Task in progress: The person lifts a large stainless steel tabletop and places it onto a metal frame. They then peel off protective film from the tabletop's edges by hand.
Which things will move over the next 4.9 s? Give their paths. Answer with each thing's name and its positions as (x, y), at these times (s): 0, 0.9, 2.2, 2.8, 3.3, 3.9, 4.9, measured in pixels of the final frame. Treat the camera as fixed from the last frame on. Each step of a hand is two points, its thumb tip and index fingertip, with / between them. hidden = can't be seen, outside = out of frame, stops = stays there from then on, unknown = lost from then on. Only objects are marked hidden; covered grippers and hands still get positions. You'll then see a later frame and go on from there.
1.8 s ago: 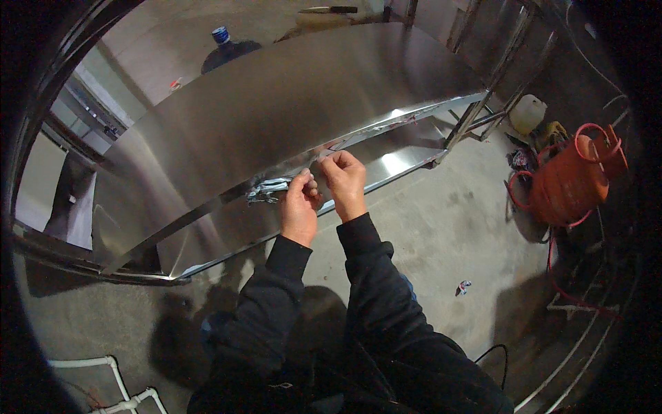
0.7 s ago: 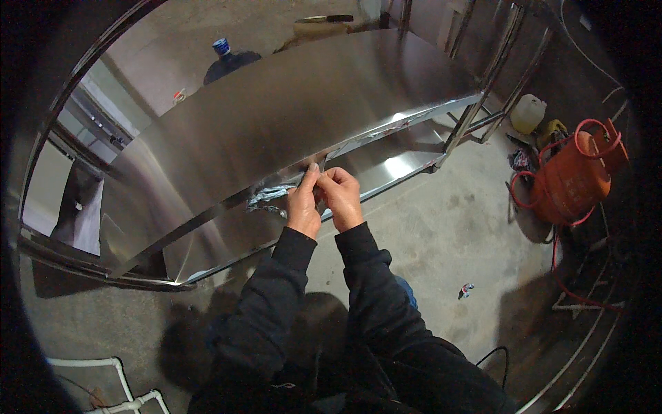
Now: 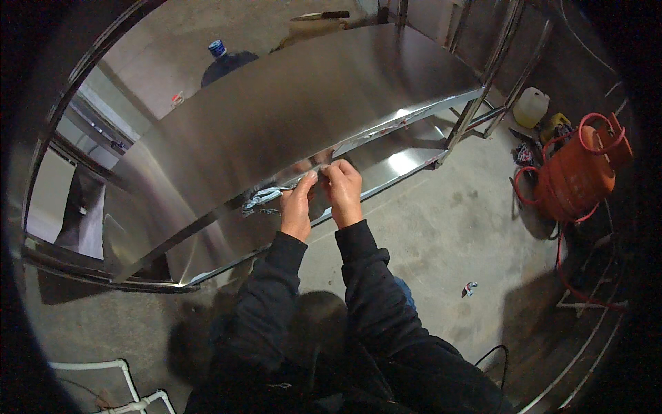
strip of translucent protective film: (317, 170) (329, 157) (339, 158) (338, 159) (330, 160) (324, 169) (324, 173)
left hand: (309, 174)/(313, 174) (321, 168)/(322, 172) (330, 168)/(332, 172) (326, 168)/(333, 174) (334, 161)/(337, 165) (336, 170)/(334, 167) (334, 174)/(329, 167)
right hand: (325, 168)/(327, 175) (357, 143)/(361, 152) (361, 142)/(361, 148) (357, 144)/(354, 155) (355, 146)/(354, 154) (342, 153)/(344, 161) (358, 156)/(362, 165)

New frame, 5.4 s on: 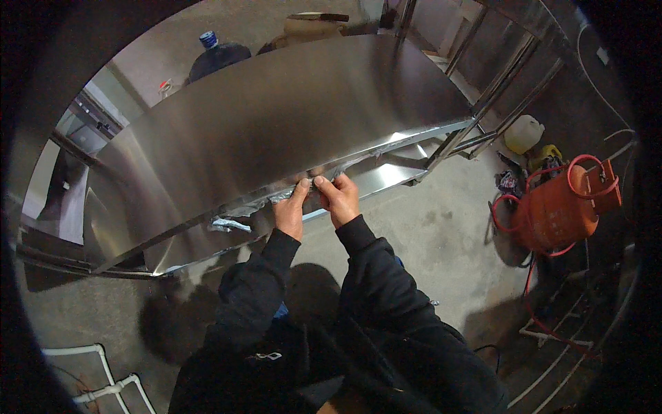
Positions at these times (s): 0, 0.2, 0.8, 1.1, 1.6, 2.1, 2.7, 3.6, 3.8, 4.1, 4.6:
strip of translucent protective film: (292, 191) (290, 191) (288, 190) (300, 185) (313, 181) (312, 184) (315, 182) (315, 181) (319, 177) (321, 173) (326, 171)
left hand: (304, 184)/(303, 181) (304, 184)/(301, 180) (307, 185)/(303, 182) (330, 175)/(333, 175) (344, 176)/(343, 178) (353, 184)/(350, 184) (362, 159)/(360, 163) (359, 169)/(360, 176) (375, 158)/(375, 165) (372, 159)/(368, 158) (375, 159)/(375, 167)
right hand: (319, 178)/(319, 182) (319, 179)/(320, 185) (337, 175)/(341, 186) (353, 166)/(350, 175) (354, 173)/(357, 181) (368, 154)/(367, 163) (377, 155)/(375, 165) (385, 149)/(388, 164) (387, 153)/(389, 165) (404, 142)/(397, 156) (405, 137)/(405, 145)

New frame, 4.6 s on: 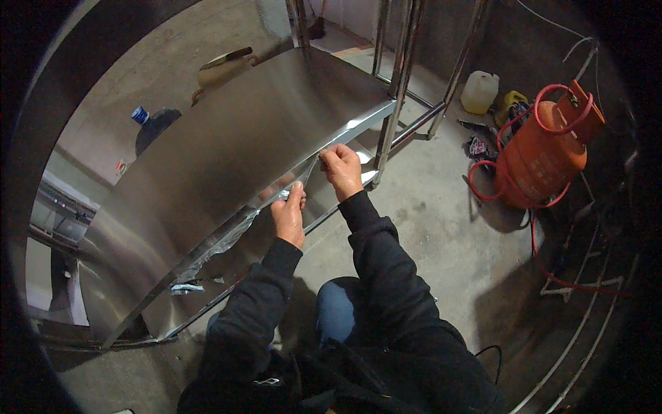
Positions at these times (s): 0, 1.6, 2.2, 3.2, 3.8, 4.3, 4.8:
strip of translucent protective film: (253, 214) (248, 220) (252, 216) (271, 201) (279, 197) stops
left hand: (298, 185)/(302, 192) (299, 187)/(302, 193) (315, 168)/(314, 169) (328, 161)/(335, 169) (326, 154)/(332, 157) (328, 160)/(332, 164) (333, 161)/(337, 166)
right hand: (323, 151)/(326, 158) (315, 167)/(325, 178) (328, 169)/(331, 178) (347, 147)/(349, 142) (336, 138)/(339, 146) (343, 145)/(346, 152) (345, 130)/(349, 139)

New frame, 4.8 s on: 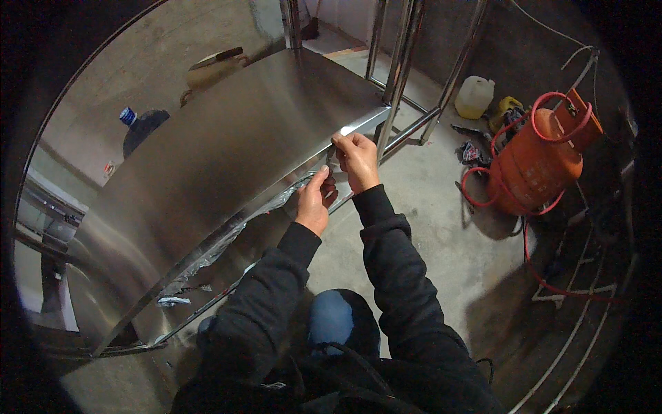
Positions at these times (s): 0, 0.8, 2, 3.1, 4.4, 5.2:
strip of translucent protective film: (266, 208) (269, 206) (301, 177) (304, 174) (345, 144) (348, 149)
left hand: (323, 169)/(327, 175) (322, 172)/(327, 177) (320, 168)/(321, 170) (322, 166)/(320, 167) (333, 164)/(341, 150) (337, 162)/(339, 159)
right hand: (337, 137)/(341, 147) (342, 147)/(343, 153) (332, 160)/(333, 167) (345, 143)/(347, 151) (352, 135)/(356, 142) (362, 130)/(365, 137)

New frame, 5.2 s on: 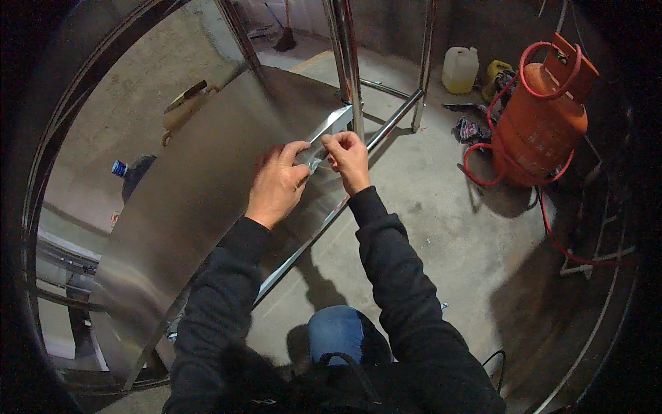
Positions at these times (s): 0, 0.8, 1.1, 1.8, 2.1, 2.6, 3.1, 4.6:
strip of translucent protective film: (314, 161) (319, 157) (318, 155) (321, 151) stops
right hand: (327, 138)/(333, 144) (336, 129)/(341, 137) (335, 128)/(338, 136) (341, 121)/(346, 128) (344, 124)/(347, 129) (346, 113)/(347, 119) (355, 116)/(356, 123) (366, 117)/(353, 130)

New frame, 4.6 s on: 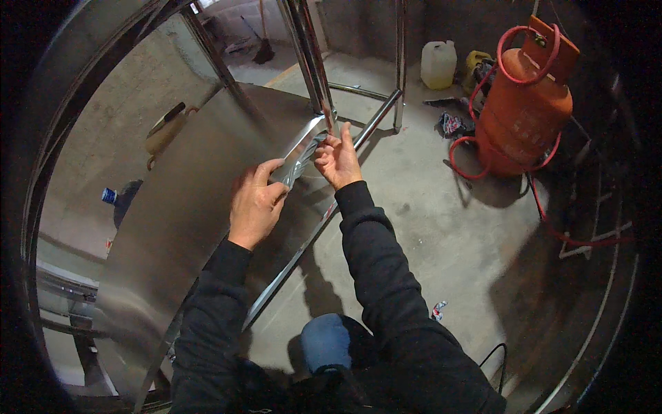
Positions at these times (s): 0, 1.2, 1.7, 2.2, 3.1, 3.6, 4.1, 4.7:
strip of translucent protective film: (301, 161) (298, 170) (299, 174) (294, 175) (294, 178) (294, 186) (289, 191) (274, 221)
left hand: (282, 197)/(282, 192) (283, 198)/(288, 194) (285, 201)/(286, 200) (286, 203)/(286, 203) (287, 201)/(287, 201) (286, 200)/(286, 201) (287, 205)/(291, 199) (242, 268)/(235, 248)
right hand: (343, 124)/(331, 138) (312, 146)/(311, 152) (312, 157)/(316, 161) (344, 149)/(340, 154) (315, 143)/(309, 145) (295, 160)/(289, 155) (289, 167)/(280, 168) (275, 200)/(270, 186)

